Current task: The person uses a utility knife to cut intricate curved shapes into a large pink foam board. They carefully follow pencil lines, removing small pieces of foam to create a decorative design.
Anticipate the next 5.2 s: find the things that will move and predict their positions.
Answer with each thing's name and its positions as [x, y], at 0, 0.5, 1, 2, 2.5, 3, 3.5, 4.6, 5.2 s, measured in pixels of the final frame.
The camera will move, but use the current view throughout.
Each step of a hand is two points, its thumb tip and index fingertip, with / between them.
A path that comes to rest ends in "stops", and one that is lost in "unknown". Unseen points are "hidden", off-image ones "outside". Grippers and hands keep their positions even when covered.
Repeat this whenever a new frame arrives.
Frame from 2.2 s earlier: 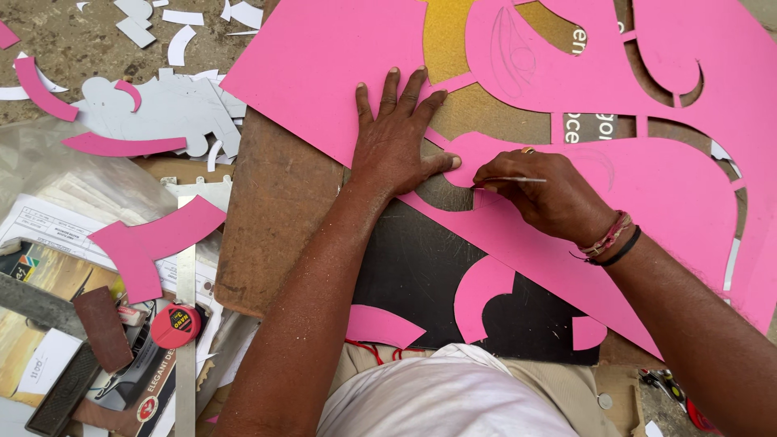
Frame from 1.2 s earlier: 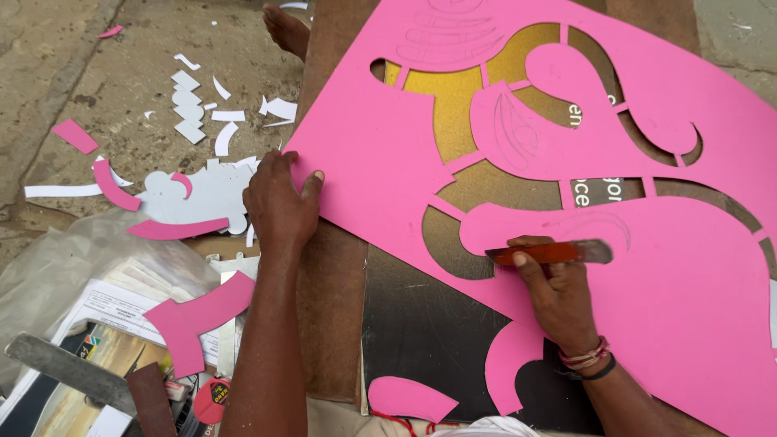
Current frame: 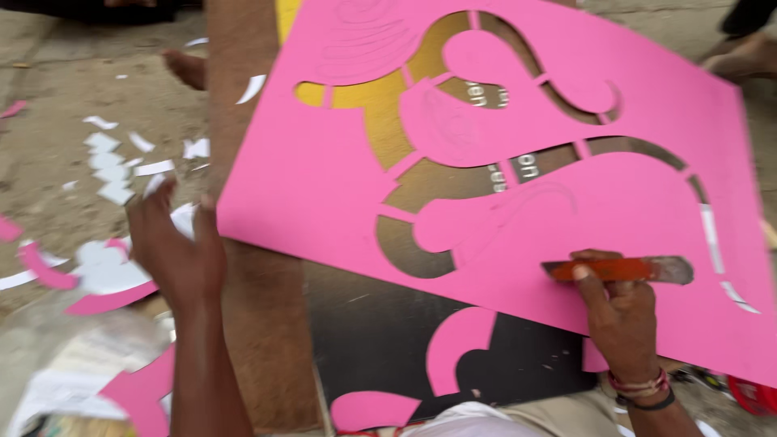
large pink foam board with cutouts: [498, 170] [488, 177] [494, 174] [514, 189] [515, 180] [539, 146] [510, 162] [502, 176] [510, 189]
red-orange utility knife: [617, 269] outside [741, 267] [739, 373] [760, 364] [740, 333] [692, 344] hidden [733, 321]
wide pink arc-shaped foam scrap: [453, 344] [453, 344] [453, 344] [453, 344] [511, 388] hidden hidden hidden hidden
left hand: [204, 199]/[171, 180] [439, 311]/[432, 273] [448, 319]/[428, 279] [439, 316]/[403, 257] [489, 406]/[488, 355] [484, 310]/[486, 275] [419, 250]/[370, 215] [549, 384]/[541, 371] [559, 391]/[551, 371]
right hand: [587, 268]/[583, 257] outside/[773, 259] [727, 267]/[714, 270] [722, 323]/[707, 329] [734, 340]/[720, 332] [663, 326]/[654, 317] [665, 336]/[663, 320] unknown

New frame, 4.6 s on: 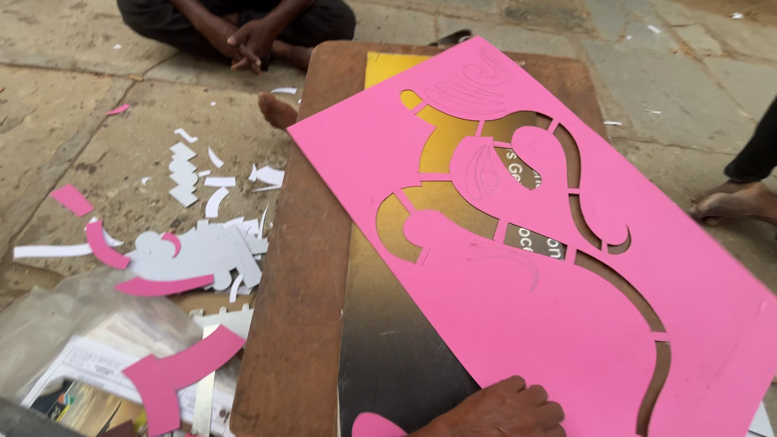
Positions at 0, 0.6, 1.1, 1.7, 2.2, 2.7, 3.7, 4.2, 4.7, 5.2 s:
large pink foam board with cutouts: [534, 243] [530, 262] [522, 259] stops
red-orange utility knife: hidden outside [730, 423] [666, 347] [443, 267] [427, 263] [438, 260] [422, 267] [428, 270] [439, 275]
left hand: outside/[541, 433] outside/[553, 432] [413, 333]/[397, 292] [415, 284]/[413, 250] [401, 270]/[412, 249] stops

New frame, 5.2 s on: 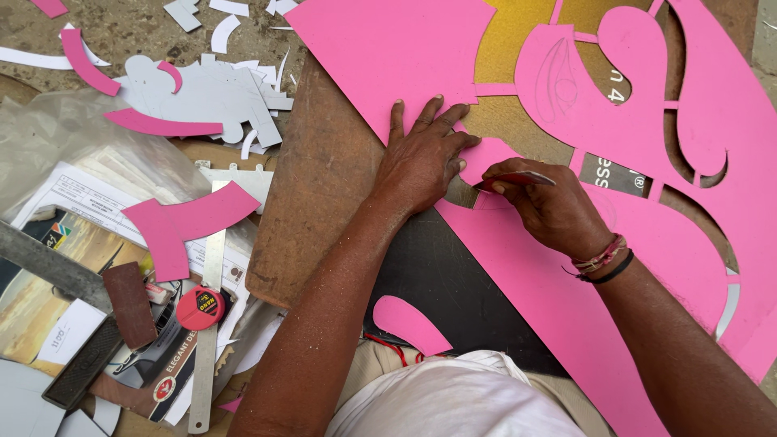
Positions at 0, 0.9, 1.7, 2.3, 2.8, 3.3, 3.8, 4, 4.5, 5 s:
red-orange utility knife: [516, 180] [600, 188] [677, 222] [554, 176] [539, 171] [530, 171] [519, 178] [515, 169] [509, 171] [703, 158]
left hand: [461, 166]/[474, 145] [459, 164]/[474, 144] [523, 337]/[528, 278] [482, 247]/[465, 171] [479, 243]/[461, 168] [476, 245]/[458, 170] [476, 246]/[461, 176] [476, 246]/[462, 175] [478, 246]/[464, 172] [487, 251]/[458, 166]
right hand: [495, 185]/[488, 178] [556, 198]/[545, 187] [645, 213]/[632, 198] [529, 178]/[520, 177] [517, 178]/[509, 178] [506, 181]/[498, 174] [505, 186]/[490, 176] [503, 186]/[489, 176] [496, 194]/[484, 186] [653, 158]/[636, 146]

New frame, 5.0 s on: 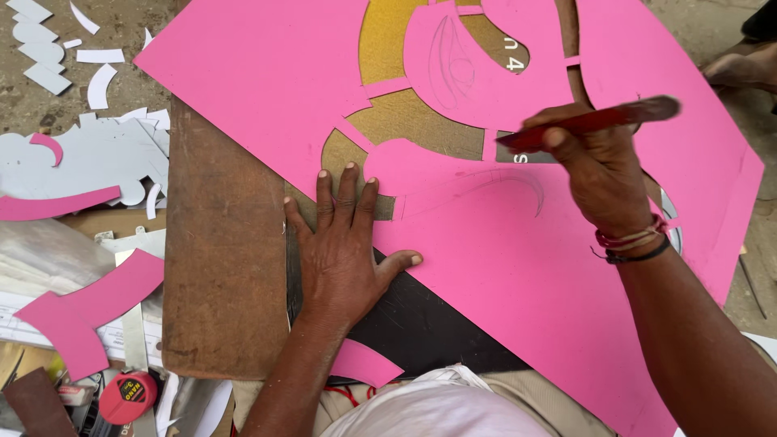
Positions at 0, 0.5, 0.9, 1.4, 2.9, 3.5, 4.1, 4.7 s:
red-orange utility knife: [589, 123] [633, 91] [554, 144] [558, 144] [559, 150] [551, 152] [556, 174] [574, 155]
left hand: [420, 259]/[370, 181] [422, 266]/[381, 184] [486, 274]/[458, 186] [489, 295]/[466, 194] [488, 288]/[463, 192] [483, 290]/[465, 198] [484, 283]/[461, 193] [445, 277]/[410, 197]
right hand: [544, 133]/[528, 123] [582, 101]/[563, 104] [529, 152]/[518, 156] [531, 150]/[522, 154] [533, 159]/[525, 169] [530, 165]/[521, 181] [530, 177]/[525, 183] [544, 158]/[536, 162]

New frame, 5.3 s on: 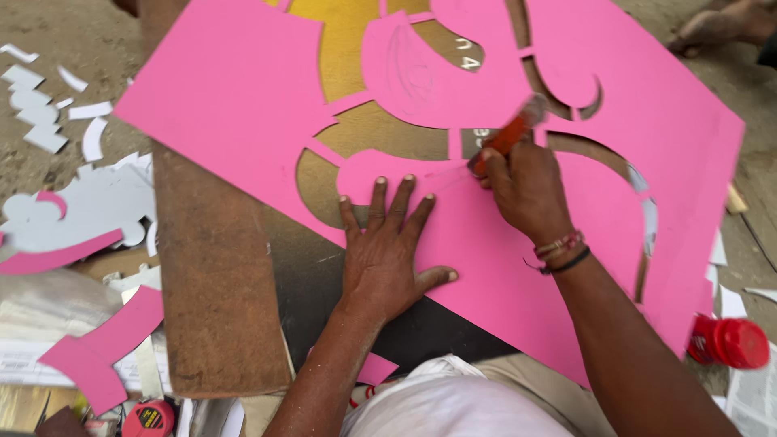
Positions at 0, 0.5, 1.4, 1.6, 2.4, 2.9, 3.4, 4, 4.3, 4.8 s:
large pink foam board with cutouts: [461, 148] [461, 148] [461, 148] [461, 148] [482, 145] [482, 139] [465, 158] [420, 114] [399, 110] [399, 110]
red-orange utility knife: [507, 136] [521, 148] [489, 142] [484, 146] [725, 254] [731, 221] [705, 188] [649, 118] [554, 175] [549, 178]
left hand: [456, 284]/[428, 198] [453, 277]/[425, 193] [454, 279]/[426, 196] [453, 277]/[425, 196] [378, 209]/[367, 166] [372, 204]/[381, 164] [386, 263]/[397, 232] [446, 220]/[448, 181] [466, 206]/[465, 168] [464, 215]/[458, 174]
right hand: [485, 151]/[483, 164] [494, 155]/[483, 165] [474, 154]/[474, 172] [472, 160]/[473, 178] [748, 258]/[710, 259] [751, 227]/[716, 226] unknown

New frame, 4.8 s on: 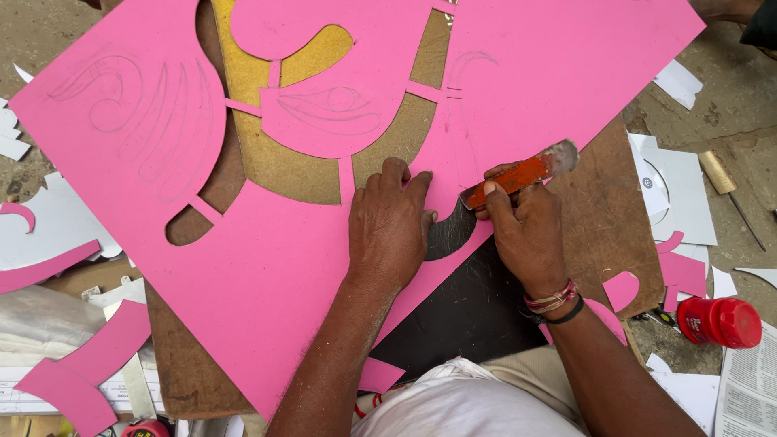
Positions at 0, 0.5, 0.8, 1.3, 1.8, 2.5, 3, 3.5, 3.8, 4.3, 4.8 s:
red-orange utility knife: [520, 175] [495, 172] [564, 212] [617, 229] [524, 70] [499, 64] [491, 64] [473, 50] [469, 59] [469, 75] [473, 96]
left hand: [433, 220]/[424, 176] [430, 221]/[421, 182] [430, 226]/[422, 184] [421, 225]/[414, 185] [424, 145]/[410, 103] [422, 161]/[408, 119] [432, 207]/[417, 131] [432, 222]/[418, 133] stops
right hand: [490, 182]/[483, 180] [477, 187]/[475, 186] [533, 211]/[529, 205] [572, 224]/[567, 215] [496, 82]/[483, 78] [473, 76]/[468, 74] [465, 74]/[460, 74] [458, 73]/[451, 75] [453, 81]/[447, 87] [449, 97]/[445, 114] [455, 116]/[449, 126]

